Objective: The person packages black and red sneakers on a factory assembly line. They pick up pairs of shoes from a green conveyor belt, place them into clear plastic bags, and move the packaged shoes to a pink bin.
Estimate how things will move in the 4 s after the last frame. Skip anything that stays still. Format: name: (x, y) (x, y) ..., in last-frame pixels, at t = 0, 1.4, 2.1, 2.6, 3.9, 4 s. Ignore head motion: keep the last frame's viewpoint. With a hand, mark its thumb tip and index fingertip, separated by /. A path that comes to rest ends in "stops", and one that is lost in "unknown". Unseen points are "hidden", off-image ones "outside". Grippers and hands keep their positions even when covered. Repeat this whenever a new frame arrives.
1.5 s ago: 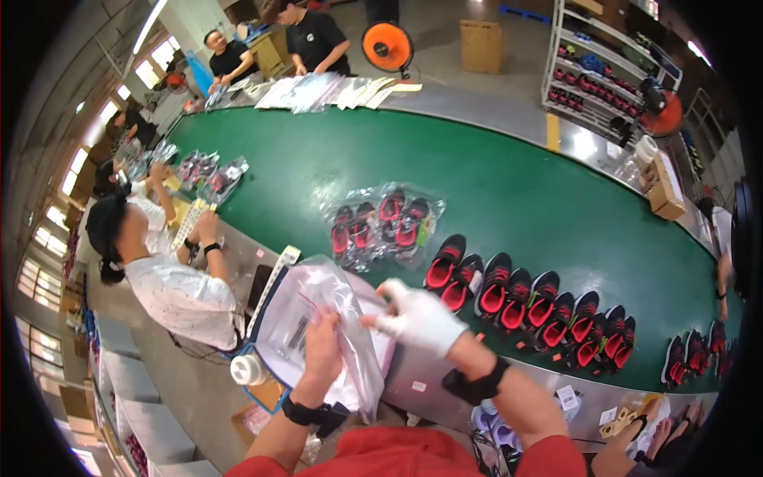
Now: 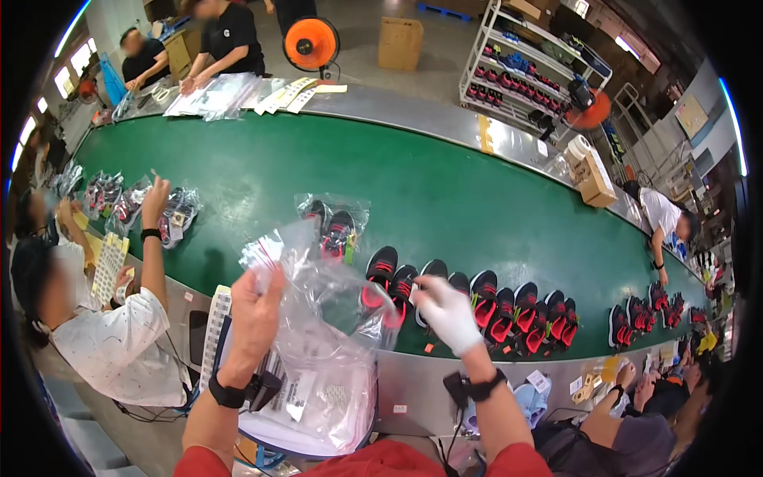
black and red sneaker pair: (389, 284) (472, 359) (450, 325) (394, 273) (331, 263) (331, 263)
clear plastic bag: (324, 304) (468, 299) (490, 351) (413, 300) (350, 293) (350, 293)
left hand: (281, 270)/(284, 277) (464, 246)/(460, 238) (465, 371)/(477, 358) (398, 354)/(390, 346) (396, 409)/(406, 395) (372, 385)/(381, 371)
right hand: (418, 295)/(420, 279) (445, 408)/(458, 393) (404, 357)/(401, 348) (351, 321)/(347, 313) (392, 344)/(396, 328) (389, 341)/(395, 325)

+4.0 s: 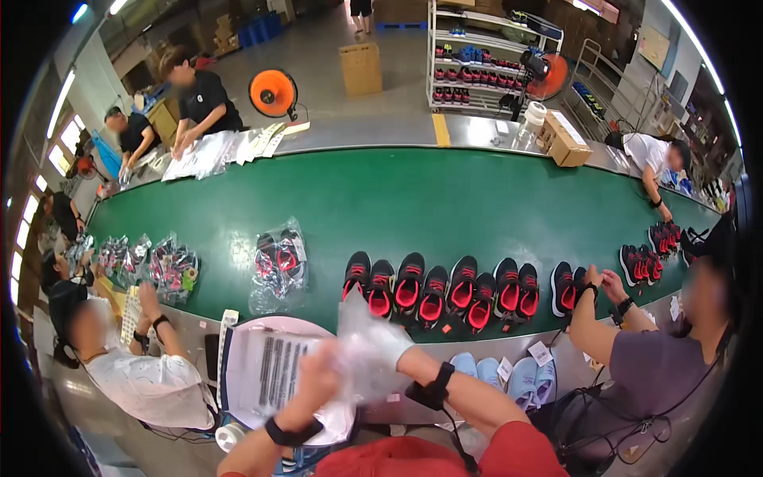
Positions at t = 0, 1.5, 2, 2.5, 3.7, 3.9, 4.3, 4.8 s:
black and red sneaker pair: (367, 280) (377, 368) (382, 309) (334, 282) (267, 263) stops
black and red sneaker pair: (421, 287) (421, 287) (421, 287) (421, 287) (421, 287) (421, 287) (366, 278) (402, 253)
clear plastic bag: (364, 352) (406, 279) (379, 305) (331, 288) (267, 265) stops
clear plastic bag: hidden hidden hidden hidden (407, 335) (341, 310) (287, 277) (305, 277)
left hand: (336, 370)/(341, 355) (438, 306)/(442, 302) (408, 355)/(414, 345) (354, 341)/(353, 330) (397, 406)/(404, 398) (312, 310)/(308, 309) (252, 272)/(257, 273) (292, 265)/(297, 263)
right hand: (351, 330)/(356, 316) (392, 399)/(400, 379) (371, 346)/(371, 343) (327, 315)/(327, 307) (394, 313)/(393, 299) (336, 340)/(333, 328) (355, 302)/(370, 287) (433, 263)/(420, 265)

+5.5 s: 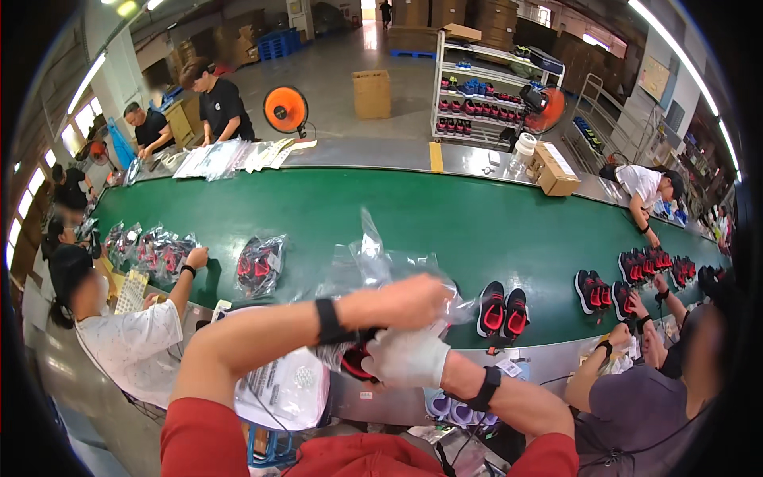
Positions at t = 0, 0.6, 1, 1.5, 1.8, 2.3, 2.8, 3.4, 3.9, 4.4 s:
black and red sneaker pair: (360, 353) (355, 307) (271, 253) stops
black and red sneaker pair: (386, 291) (386, 291) (386, 291) (386, 291) (386, 291) (386, 291) (352, 290) (397, 321) (368, 327) (355, 316)
clear plastic bag: (381, 274) (343, 291) (271, 259) stops
clear plastic bag: hidden hidden (282, 270) (359, 322) (375, 374) (287, 318) (303, 318) (359, 276) (355, 320) (365, 330)
left hand: (436, 311)/(440, 309) (356, 272)/(347, 275) (285, 261)/(290, 270) (335, 293)/(335, 295) (404, 413)/(413, 404) (250, 278)/(251, 277) (268, 276)/(270, 280) (390, 309)/(399, 302) (368, 347)/(366, 341) (385, 380)/(386, 381)
right hand: (371, 379)/(384, 363) (314, 329)/(318, 326) (317, 318)/(323, 311) (392, 322)/(395, 301) (364, 334)/(365, 319) (353, 289)/(358, 283) (353, 297)/(357, 299) (368, 357)/(377, 354) (357, 368)/(365, 358) (356, 347)/(361, 348)

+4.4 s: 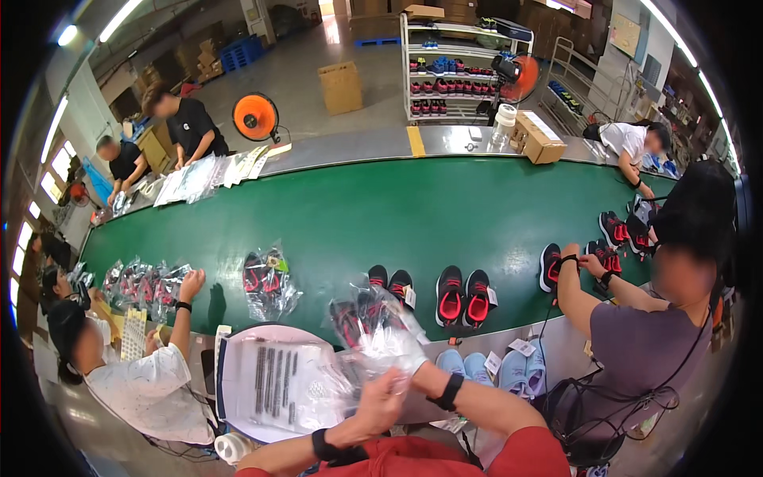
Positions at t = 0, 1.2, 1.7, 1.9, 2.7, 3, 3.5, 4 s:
black and red sneaker pair: (364, 320) (282, 270) stops
black and red sneaker pair: (390, 286) (390, 286) (390, 286) (390, 286) (355, 291) (388, 282) (390, 336) (391, 306)
clear plastic bag: (376, 332) (283, 278) stops
clear plastic bag: hidden (373, 324) (439, 363) (391, 344) (306, 315) (336, 307) (362, 295) (396, 313)
left hand: (404, 384)/(406, 385) (315, 298)/(323, 309) (448, 413)/(456, 397) (377, 384)/(383, 369) (279, 292)/(276, 278) (304, 269)/(311, 270) (415, 269)/(411, 271) (416, 371)/(422, 366)
right hand: (370, 354)/(375, 353) (418, 317)/(431, 317) (412, 340)/(408, 330) (365, 332)/(366, 302) (345, 324)/(357, 317) (432, 285)/(414, 277) (381, 385)/(390, 370) (370, 340)/(380, 334)

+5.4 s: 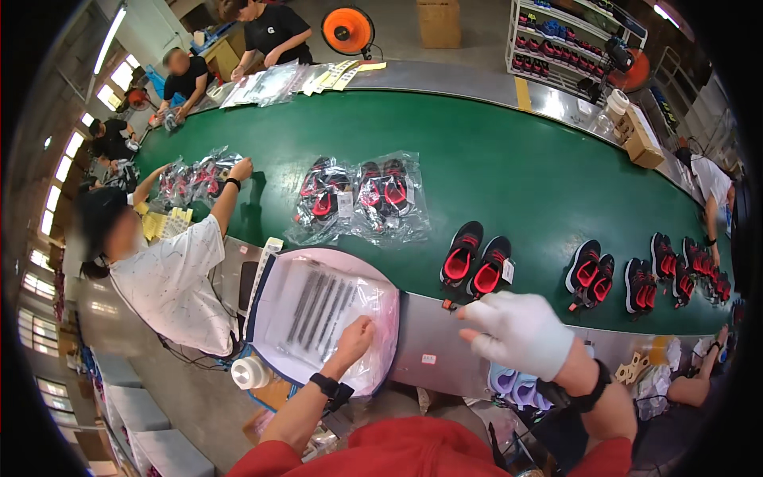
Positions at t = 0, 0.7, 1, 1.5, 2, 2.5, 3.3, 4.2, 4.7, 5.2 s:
black and red sneaker pair: (476, 260) (476, 260) (476, 260) (476, 260) (476, 260) (476, 260) (476, 260) (455, 257) (517, 236) (540, 285)
clear plastic bag: (340, 312) (340, 312) (345, 315) (349, 320) (323, 300) (392, 288) (432, 295) (348, 243) (405, 250) (491, 236)
left hand: (374, 326)/(372, 326) (391, 335)/(388, 332) (385, 335)/(383, 337) (357, 323)/(364, 325) (323, 301)/(330, 307) (355, 254)/(364, 251) (413, 310)/(419, 301) (305, 238)/(310, 239) (388, 215)/(393, 216) (536, 261)/(533, 257)
right hand: (474, 336)/(476, 316) (428, 358)/(428, 344) (425, 348)/(422, 334) (355, 361)/(362, 334) (351, 322)/(369, 301) (462, 284)/(466, 287) (431, 335)/(422, 314) (457, 289)/(461, 283) (546, 253)/(530, 257) (519, 314)/(536, 317)

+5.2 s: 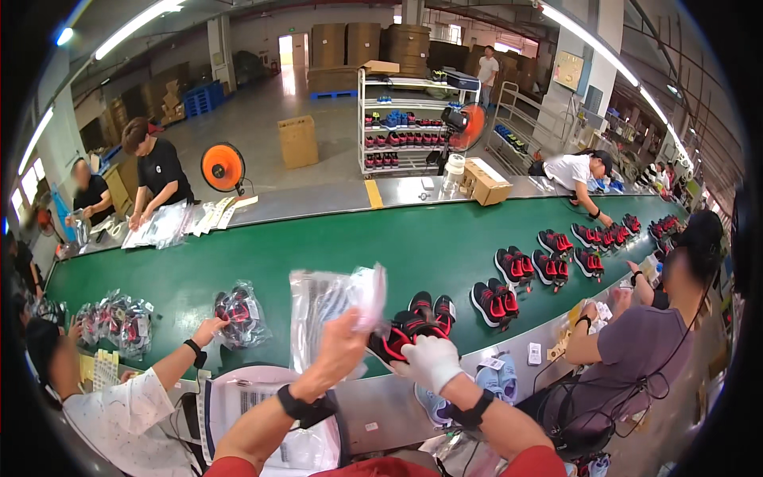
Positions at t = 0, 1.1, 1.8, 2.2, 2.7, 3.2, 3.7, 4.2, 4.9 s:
black and red sneaker pair: (403, 336) (391, 352) (372, 333) (330, 315) (300, 316) stops
black and red sneaker pair: (433, 310) (433, 310) (433, 310) (433, 310) (433, 310) (433, 310) (433, 310) (381, 326) (385, 367)
clear plastic bag: (334, 316) (358, 309) (369, 332) (333, 315) (300, 311) stops
clear plastic bag: hidden hidden hidden hidden (347, 356) (378, 357) (311, 347) (319, 349) (350, 329)
left hand: (378, 321)/(377, 319) (375, 327)/(378, 319) (376, 376)/(381, 369) (353, 343)/(347, 339) (339, 339)/(341, 339) (402, 398)/(411, 387) (290, 329)/(288, 329) (295, 340)/(293, 340) (361, 338)/(365, 334)
right hand: (394, 362)/(412, 359) (395, 370)/(407, 366) (367, 368)/(368, 364) (310, 340)/(317, 336) (358, 369)/(359, 375) (386, 370)/(380, 370) (337, 364)/(335, 359) (358, 355)/(368, 350) (387, 386)/(397, 382)

